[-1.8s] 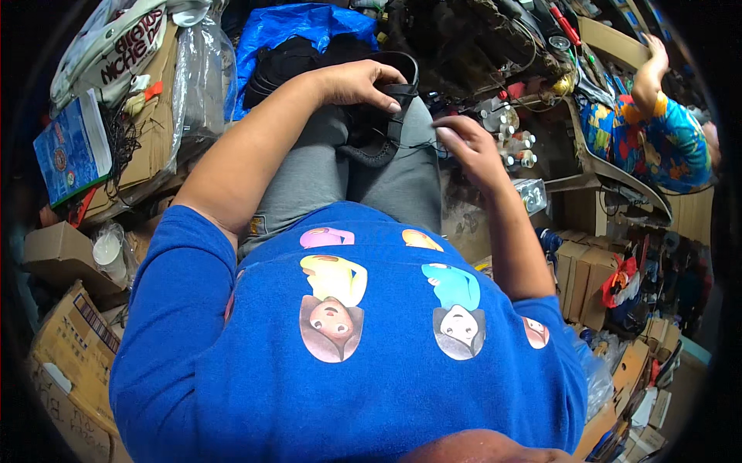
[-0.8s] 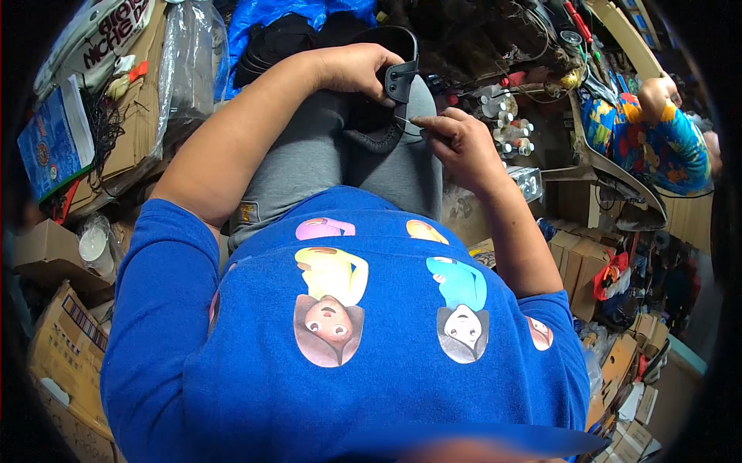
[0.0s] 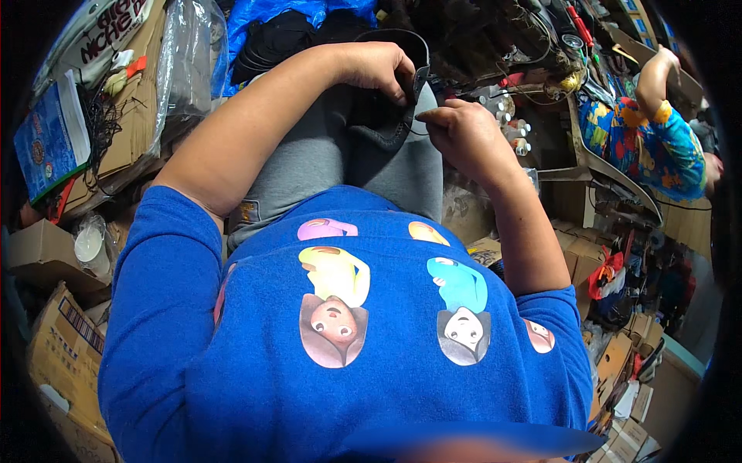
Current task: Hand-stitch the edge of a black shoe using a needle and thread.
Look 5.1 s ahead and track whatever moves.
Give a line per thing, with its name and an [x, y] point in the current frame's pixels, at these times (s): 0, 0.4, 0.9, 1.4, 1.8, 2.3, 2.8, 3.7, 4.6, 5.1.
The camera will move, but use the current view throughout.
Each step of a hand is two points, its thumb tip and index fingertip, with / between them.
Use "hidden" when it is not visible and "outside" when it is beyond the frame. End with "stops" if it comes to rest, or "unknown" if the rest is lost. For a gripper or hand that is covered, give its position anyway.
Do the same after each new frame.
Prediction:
black leather shoe: [386, 102] [386, 101] [385, 101] [383, 95] [382, 97] [384, 90] [379, 88] [384, 89] stops
metal sewing needle: hidden hidden hidden hidden hidden hidden [364, 108] [386, 115] hidden hidden
black thread: [416, 132] [415, 134] [415, 133] [418, 129] [404, 124] [395, 114] [383, 112] [413, 137] stops
left hand: [399, 104]/[410, 94] [393, 104]/[405, 95] [395, 105]/[404, 96] [396, 104]/[408, 93] [382, 72]/[391, 53] [259, 18]/[284, 0] [342, 114]/[356, 109] [355, 110]/[376, 109] [372, 101]/[384, 101] [367, 110]/[380, 110]
right hand: [434, 129]/[423, 117] [437, 131]/[424, 115] [432, 131]/[420, 114] [428, 123]/[416, 113] [413, 128]/[409, 114] [421, 145]/[408, 123] [420, 144]/[403, 123] [423, 129]/[406, 117] stops

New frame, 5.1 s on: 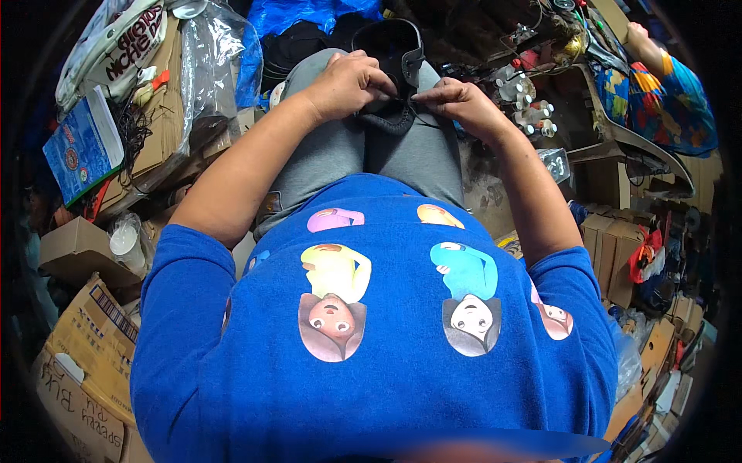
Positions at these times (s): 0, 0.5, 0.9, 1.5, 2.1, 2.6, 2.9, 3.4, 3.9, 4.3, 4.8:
metal sewing needle: hidden hidden hidden [435, 96] [435, 66] [446, 63] [438, 67] [427, 75] [416, 83] [414, 99] hidden
metal sewing needle: hidden [395, 94] hidden hidden hidden [343, 71] hidden hidden hidden hidden hidden
black thread: [425, 119] [424, 116] [423, 116] [430, 108] [421, 104] [422, 95] [420, 87] [438, 91] [431, 96] [421, 107] [377, 91]
left hand: [378, 98]/[391, 95] [376, 101]/[386, 90] [397, 103]/[395, 93] [388, 95]/[389, 87] [377, 99]/[382, 95] [328, 69]/[331, 70] [298, 67]/[309, 79] [206, 75]/[212, 79] [392, 87]/[392, 55] [399, 93]/[403, 77] [389, 103]/[407, 96]
right hand: [432, 112]/[413, 99] [425, 110]/[414, 95] [417, 103]/[413, 96] [446, 121]/[447, 115] [429, 100]/[423, 97] [466, 59]/[458, 61] [483, 53]/[474, 60] [561, 84]/[558, 89] [440, 89]/[431, 77] [429, 104]/[420, 94] [437, 111]/[423, 107]

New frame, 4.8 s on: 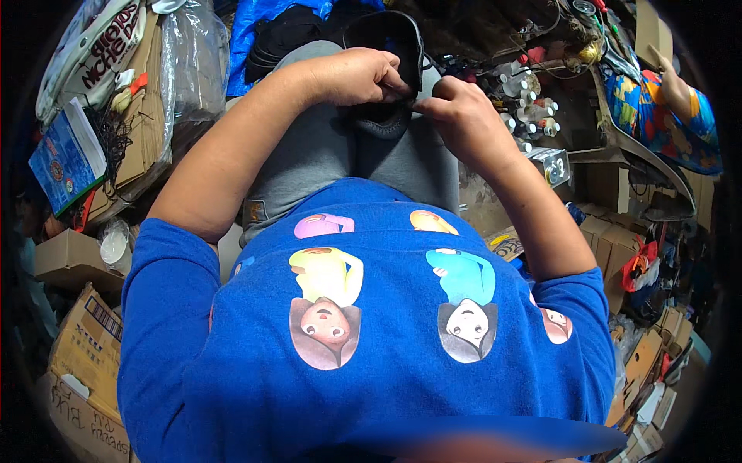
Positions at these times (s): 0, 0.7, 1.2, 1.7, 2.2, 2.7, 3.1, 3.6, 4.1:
black leather shoe: [387, 79] [390, 75] [380, 70] [380, 70] [380, 70] [378, 66] [384, 81] [389, 85] [390, 84]
metal sewing needle: hidden hidden hidden hidden hidden [455, 85] [422, 93] stops
black thread: [369, 91] [296, 72] [425, 92] [428, 102] [303, 58] [425, 109] stops
left hand: [383, 104]/[404, 95] [386, 81]/[398, 45] [299, 94]/[281, 90] [301, 10]/[306, 37] [378, 142]/[394, 109] [376, 131]/[387, 107] [392, 73]/[401, 44] [408, 83]/[415, 69] [403, 85]/[412, 74]
right hand: [435, 115]/[420, 110] [413, 107]/[413, 98] [536, 88]/[519, 83] [448, 128]/[457, 136] [412, 101]/[419, 89] [470, 115]/[476, 114] [444, 105]/[433, 93] stops

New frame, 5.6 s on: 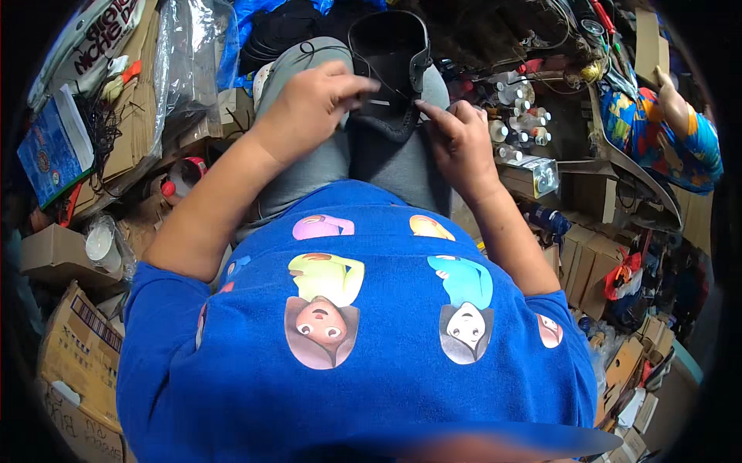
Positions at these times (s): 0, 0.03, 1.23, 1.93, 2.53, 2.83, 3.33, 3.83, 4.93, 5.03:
metal sewing needle: hidden hidden hidden hidden [424, 100] [438, 100] [448, 86] hidden [419, 91] [418, 93]
metal sewing needle: [377, 102] [378, 105] [399, 97] [394, 97] [392, 98] [379, 97] [356, 97] [332, 98] hidden hidden
black thread: [385, 83] [385, 83] [426, 115] [427, 116] [427, 112] [435, 116] [427, 100] [431, 109] [440, 106] [440, 107]
left hand: [340, 97]/[376, 82] [345, 105]/[376, 91] [368, 95]/[382, 88] [378, 100]/[382, 87] [375, 97]/[373, 90] [383, 95]/[384, 86] [372, 99]/[386, 95] [291, 99]/[306, 92] [400, 91]/[408, 53] [396, 84]/[406, 53]
right hand: [436, 129]/[420, 106] [435, 131]/[418, 107] [440, 112]/[421, 99] [426, 111]/[418, 96] [435, 103]/[441, 104] [448, 129]/[449, 123] [464, 86]/[465, 74] [473, 112]/[470, 108] [439, 93]/[433, 84] [437, 95]/[430, 87]

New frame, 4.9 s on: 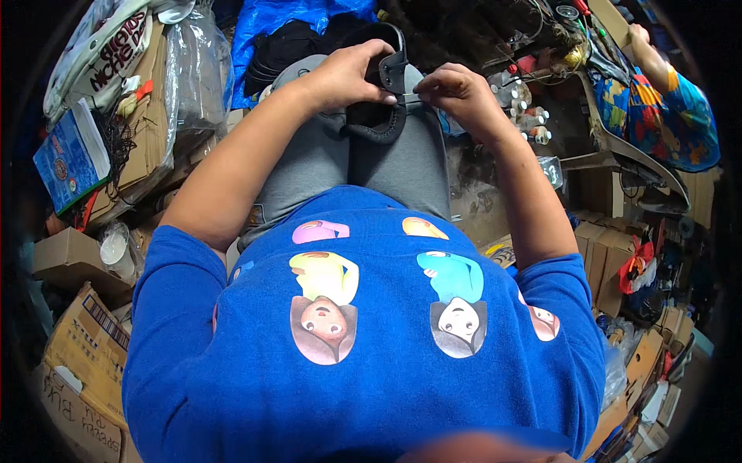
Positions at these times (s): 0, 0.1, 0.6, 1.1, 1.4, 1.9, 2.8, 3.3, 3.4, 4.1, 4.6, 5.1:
metal sewing needle: [408, 95] [408, 97] [404, 105] hidden hidden hidden hidden hidden hidden [455, 89] [413, 100] [410, 100]
black thread: [427, 105] [427, 107] [414, 113] hidden hidden hidden [413, 104] [418, 110] [418, 110] [412, 95] [418, 111] [418, 114]
left hand: [390, 96]/[394, 61] [386, 91]/[393, 62] [391, 103]/[399, 91] [380, 110]/[391, 103] [378, 108]/[393, 102] [386, 95]/[395, 83] [315, 22]/[323, 55] [338, 93]/[335, 68] [382, 155]/[383, 114] [360, 142]/[385, 115] [386, 88]/[399, 62] [394, 92]/[402, 78]
right hand: [427, 95]/[421, 87] [426, 98]/[419, 90] [423, 108]/[412, 100] [418, 119]/[408, 109] [421, 114]/[409, 106] [419, 106]/[411, 108] [438, 117]/[448, 120] [496, 88]/[485, 79] [434, 101]/[436, 90] [470, 114]/[484, 127] [438, 114]/[424, 100] [436, 108]/[421, 97]

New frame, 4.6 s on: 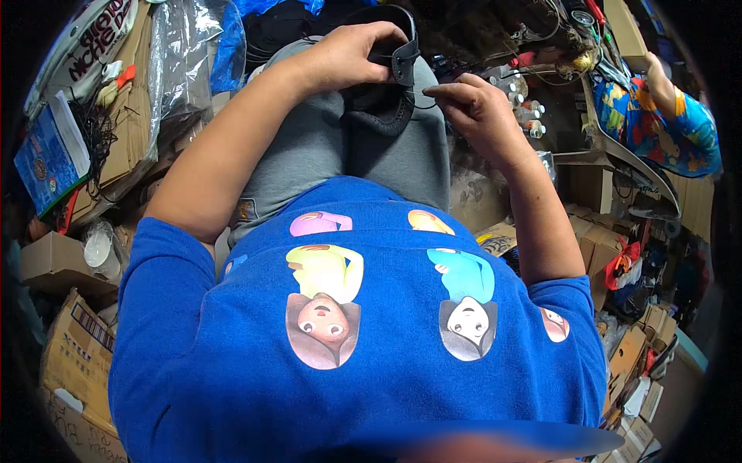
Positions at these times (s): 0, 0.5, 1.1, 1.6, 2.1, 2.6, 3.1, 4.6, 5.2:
black leather shoe: [381, 81] [383, 82] [382, 73] [382, 71] [381, 70] [382, 70] [382, 69] [382, 65] [380, 71]
metal sewing needle: [419, 93] [414, 91] hidden hidden hidden hidden hidden [447, 70] hidden
metal sewing needle: hidden hidden hidden [390, 91] [391, 91] hidden hidden hidden [326, 97]
black thread: [425, 105] [424, 109] [376, 84] [399, 93] [420, 114] [419, 114] [415, 108] [429, 96] [426, 97]
left hand: [390, 77]/[404, 50] [398, 82]/[407, 67] [356, 51]/[361, 38] [353, 95]/[371, 85] [354, 92]/[374, 84] [363, 92]/[380, 86] [372, 98]/[378, 83] [379, 98]/[381, 92] [291, 107]/[300, 99]
right hand: [444, 108]/[430, 93] [442, 102]/[426, 89] [433, 107]/[422, 95] [442, 110]/[418, 93] [434, 99]/[417, 89] [433, 102]/[413, 90] [421, 101]/[411, 80] [455, 62]/[460, 55] [470, 101]/[467, 96]

